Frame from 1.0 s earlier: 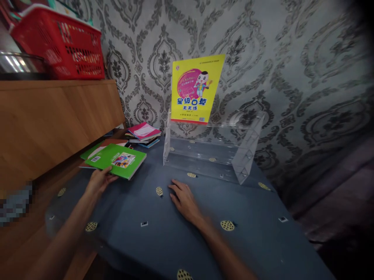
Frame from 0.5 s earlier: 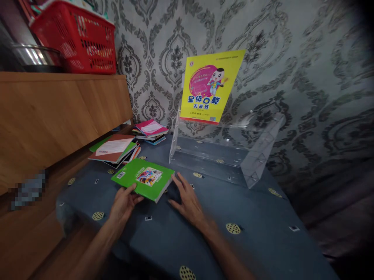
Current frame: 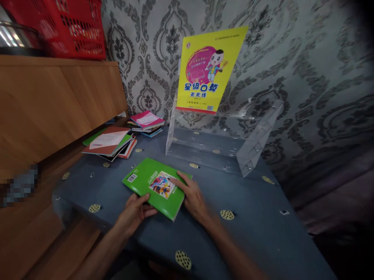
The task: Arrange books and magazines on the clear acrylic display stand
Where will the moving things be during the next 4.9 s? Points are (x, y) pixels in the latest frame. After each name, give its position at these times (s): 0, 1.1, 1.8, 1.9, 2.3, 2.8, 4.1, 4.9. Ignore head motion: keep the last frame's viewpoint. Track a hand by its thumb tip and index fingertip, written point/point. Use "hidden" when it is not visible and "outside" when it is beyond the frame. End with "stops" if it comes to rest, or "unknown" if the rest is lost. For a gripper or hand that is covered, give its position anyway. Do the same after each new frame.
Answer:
green Journey to the West book: (157, 185) (169, 190) stops
left hand: (152, 194)/(147, 191) (117, 151)/(115, 142) (110, 136)/(108, 132) (110, 138)/(109, 133) (114, 143)/(112, 139) (116, 150)/(114, 144) (165, 179)/(167, 168) (176, 197)/(181, 178)
right hand: (179, 189)/(169, 178) (191, 194)/(180, 183) (191, 194)/(180, 181) (191, 195)/(180, 181) (192, 194)/(180, 182) (191, 194)/(180, 182) (190, 195)/(180, 183) (193, 195)/(183, 181)

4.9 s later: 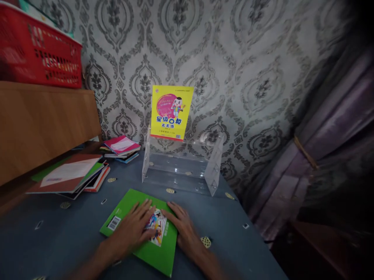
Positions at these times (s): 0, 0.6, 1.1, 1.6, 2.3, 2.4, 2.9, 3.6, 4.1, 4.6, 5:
green Journey to the West book: (143, 226) (141, 223) (156, 210) (145, 239) (144, 230) stops
left hand: (153, 232)/(158, 208) (136, 242)/(156, 227) (142, 220)/(143, 219) (133, 204)/(129, 197) (130, 197)/(135, 195) (130, 196)/(135, 195) (134, 195)/(137, 194) outside/(184, 276) outside/(182, 277) outside/(181, 263) (140, 202)/(143, 193)
right hand: (171, 225)/(160, 210) (164, 226)/(160, 212) (171, 222)/(168, 203) (164, 229)/(161, 225) (126, 219)/(127, 205) (134, 212)/(135, 199) (159, 201)/(157, 194) (163, 197)/(162, 196) (166, 199)/(161, 192) stops

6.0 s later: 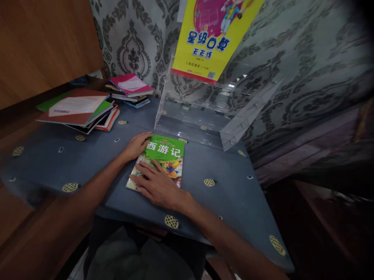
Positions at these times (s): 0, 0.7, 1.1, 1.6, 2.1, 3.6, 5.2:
green Journey to the West book: (159, 162) (159, 162) (159, 162) (170, 166) (172, 166) (172, 165) (183, 158)
left hand: (148, 141)/(154, 137) (148, 140)/(152, 136) (151, 141)/(153, 134) (159, 142)/(160, 142) (159, 138)/(169, 145) (170, 150)/(169, 141) (170, 127)/(172, 132)
right hand: (136, 188)/(128, 178) (167, 161)/(169, 149) (167, 158)/(170, 145) (177, 151)/(184, 140) (190, 147)/(180, 146) (197, 142)/(182, 141) (203, 132)/(187, 135)

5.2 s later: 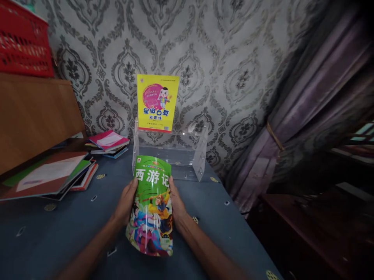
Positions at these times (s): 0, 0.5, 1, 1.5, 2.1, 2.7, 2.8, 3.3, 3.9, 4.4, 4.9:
green Journey to the West book: (151, 205) (146, 206) (148, 207) (148, 207) (148, 207) (148, 207) (148, 207) (148, 207) (148, 207) (148, 207) (143, 209)
left hand: (139, 177)/(144, 178) (137, 196)/(136, 188) (146, 196)/(147, 188) (142, 195)/(145, 193) (143, 195)/(146, 192) (145, 196)/(147, 191) (148, 198)/(151, 190) (164, 195)/(168, 187) (164, 211)/(170, 202) (154, 265)/(170, 248) (135, 187)/(138, 183)

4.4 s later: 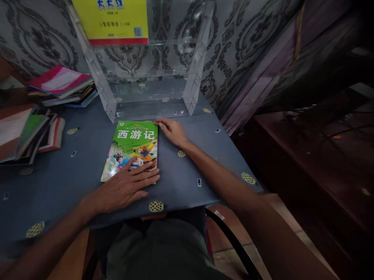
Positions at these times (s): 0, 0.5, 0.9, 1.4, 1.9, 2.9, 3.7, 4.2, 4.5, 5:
green Journey to the West book: (133, 150) (131, 154) (134, 153) (134, 153) (134, 153) (134, 153) (135, 154) (127, 150) (124, 147) (120, 151)
left hand: (148, 193)/(162, 178) (113, 135)/(120, 131) (112, 134)/(122, 134) (114, 135)/(124, 134) (115, 136)/(124, 135) (127, 149)/(121, 137) (107, 131)/(110, 130) (83, 128)/(97, 131) (77, 133)/(96, 135) (79, 149)/(94, 157)
right hand: (158, 123)/(152, 122) (150, 137)/(147, 130) (118, 173)/(108, 170) (123, 179)/(109, 191) (160, 183)/(145, 193) (147, 149)/(145, 138) (148, 136)/(155, 120) (143, 135)/(153, 114) (144, 139)/(141, 130) (146, 144)/(141, 132)

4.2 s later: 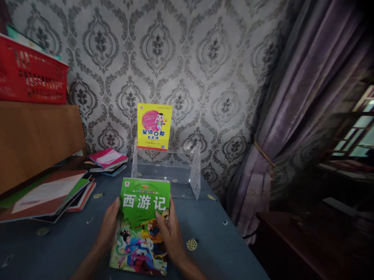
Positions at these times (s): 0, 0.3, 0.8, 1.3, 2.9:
green Journey to the West book: (142, 224) (141, 220) (140, 223) (147, 196) (154, 122)
left hand: (120, 196)/(123, 199) (115, 199)/(121, 202) (117, 214)/(116, 225) (129, 180)/(125, 197) (140, 113)/(142, 123)
right hand: (159, 212)/(166, 194) (160, 216)/(158, 207) (162, 221)/(158, 209) (164, 191)/(163, 182) (167, 125)/(167, 120)

